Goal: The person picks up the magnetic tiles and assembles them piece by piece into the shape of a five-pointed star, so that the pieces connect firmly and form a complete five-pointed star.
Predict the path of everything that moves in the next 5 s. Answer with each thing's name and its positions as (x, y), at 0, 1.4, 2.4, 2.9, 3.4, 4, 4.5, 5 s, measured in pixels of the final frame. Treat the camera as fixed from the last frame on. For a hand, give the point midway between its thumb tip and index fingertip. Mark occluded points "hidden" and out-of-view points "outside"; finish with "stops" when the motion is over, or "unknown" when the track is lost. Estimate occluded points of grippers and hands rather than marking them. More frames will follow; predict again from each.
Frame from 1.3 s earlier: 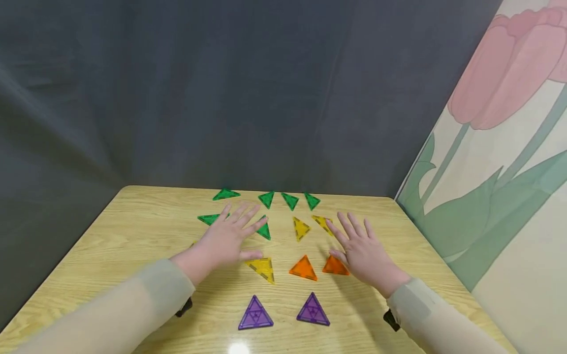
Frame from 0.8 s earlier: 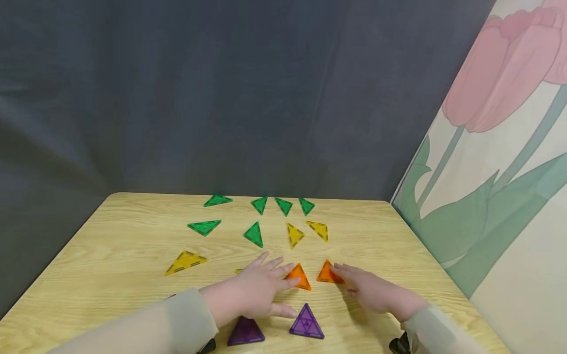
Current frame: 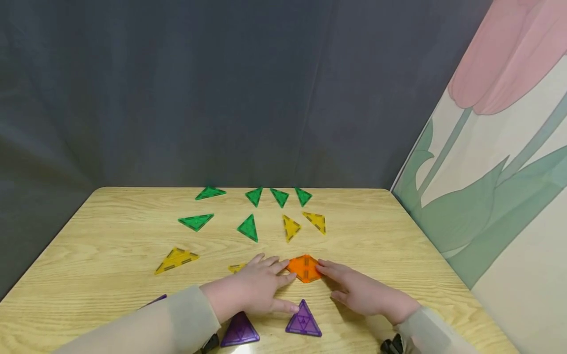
purple triangle tile: (303, 322) (324, 279) (325, 274) stops
purple triangle tile: (240, 331) (240, 331) (292, 311) (295, 286) stops
purple triangle tile: (158, 300) (158, 300) (158, 300) (158, 300) (158, 300) (188, 317) (305, 334) (331, 296)
left hand: (305, 292) (302, 294) (299, 343) (307, 314) (246, 315) (199, 349) outside (346, 328)
right hand: (329, 279) (338, 297) (343, 292) (344, 291) (344, 290) (343, 291) (349, 288) (349, 288)

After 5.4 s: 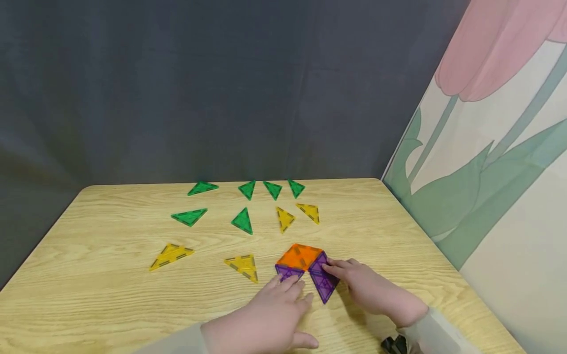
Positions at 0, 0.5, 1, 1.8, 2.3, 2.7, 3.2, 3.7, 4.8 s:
yellow triangle tile: (171, 255) (171, 255) (172, 252) (196, 266) (204, 267) (202, 269) stops
yellow triangle tile: (245, 265) (245, 265) (237, 263) (229, 259) (223, 265) (220, 265) (222, 270) stops
green triangle tile: (190, 216) (190, 216) (190, 216) (190, 216) (190, 216) (190, 216) (189, 216) (199, 215) (201, 215)
green triangle tile: (243, 220) (243, 220) (243, 220) (243, 220) (243, 220) (243, 220) (242, 220) (241, 216) (231, 216)
left hand: (322, 317) (163, 277) (176, 276) (201, 297) (217, 307) (217, 304) (189, 225) (211, 216) (214, 218)
right hand: (343, 274) (330, 266) (262, 289) (245, 286) (229, 297) (226, 289) (256, 223) (248, 228) (237, 226)

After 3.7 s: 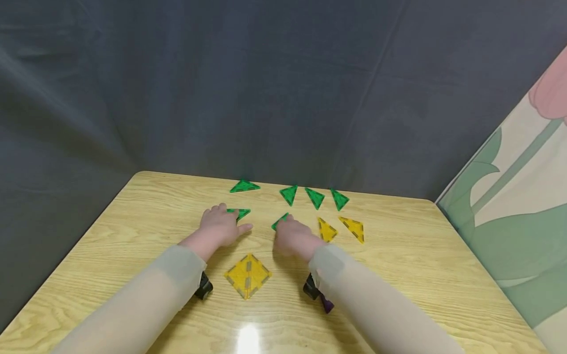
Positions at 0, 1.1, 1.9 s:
green triangle tile: (280, 221) (271, 220) (258, 218)
right hand: (287, 235) (276, 232) (273, 230)

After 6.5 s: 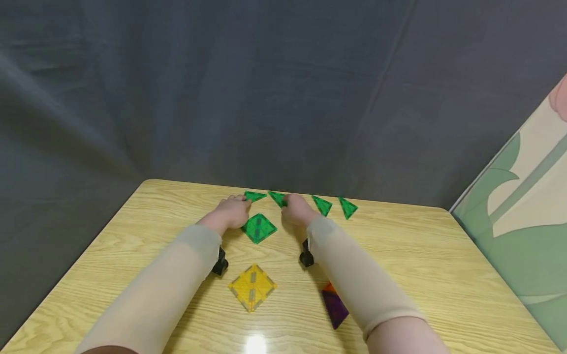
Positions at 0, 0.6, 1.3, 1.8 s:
left hand: (257, 206) (262, 208) (269, 213) unknown
right hand: (290, 203) (280, 212) (280, 214) unknown

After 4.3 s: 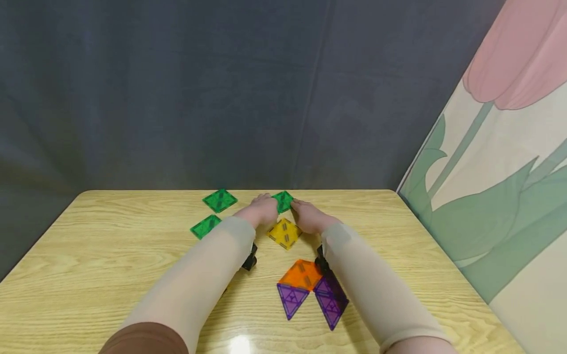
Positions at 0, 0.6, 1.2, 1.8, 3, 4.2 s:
orange triangle tile: (296, 276) (296, 276) (297, 277) (250, 323) stops
orange triangle tile: (312, 272) (312, 272) (310, 273) (269, 312) stops
purple triangle tile: (328, 287) (328, 287) (323, 283) (289, 322) stops
purple triangle tile: (291, 298) (291, 298) (291, 303) outside stops
purple triangle tile: (331, 310) (331, 310) (330, 307) (295, 352) stops
left hand: (282, 214) (281, 209) (291, 300) (236, 339) (223, 334) (225, 330)
right hand: (300, 209) (299, 207) (335, 291) (320, 321) (328, 328) (326, 326)

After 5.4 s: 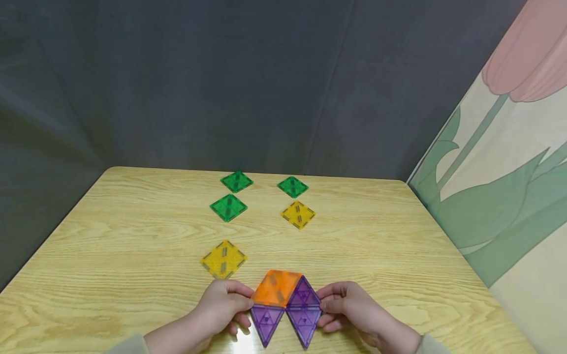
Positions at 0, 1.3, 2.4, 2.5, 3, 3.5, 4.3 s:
orange triangle tile: (269, 293) (268, 288) (269, 290) (269, 290) (267, 282) (273, 274) (273, 268)
orange triangle tile: (286, 282) (286, 276) (288, 282) (288, 282) (286, 276) (289, 267) (288, 260)
purple triangle tile: (304, 295) (303, 288) (301, 296) (301, 296) (299, 294) (304, 280) (302, 273)
purple triangle tile: (267, 322) (268, 316) (268, 314) (268, 315) (268, 306) (276, 297) (277, 291)
purple triangle tile: (304, 324) (300, 317) (290, 318) (290, 319) (289, 314) (297, 300) (299, 292)
left hand: (262, 301) (260, 297) (263, 298) (263, 299) (261, 294) (263, 294) (210, 248)
right hand: (323, 302) (321, 301) (314, 301) (314, 300) (317, 287) (323, 276) (310, 238)

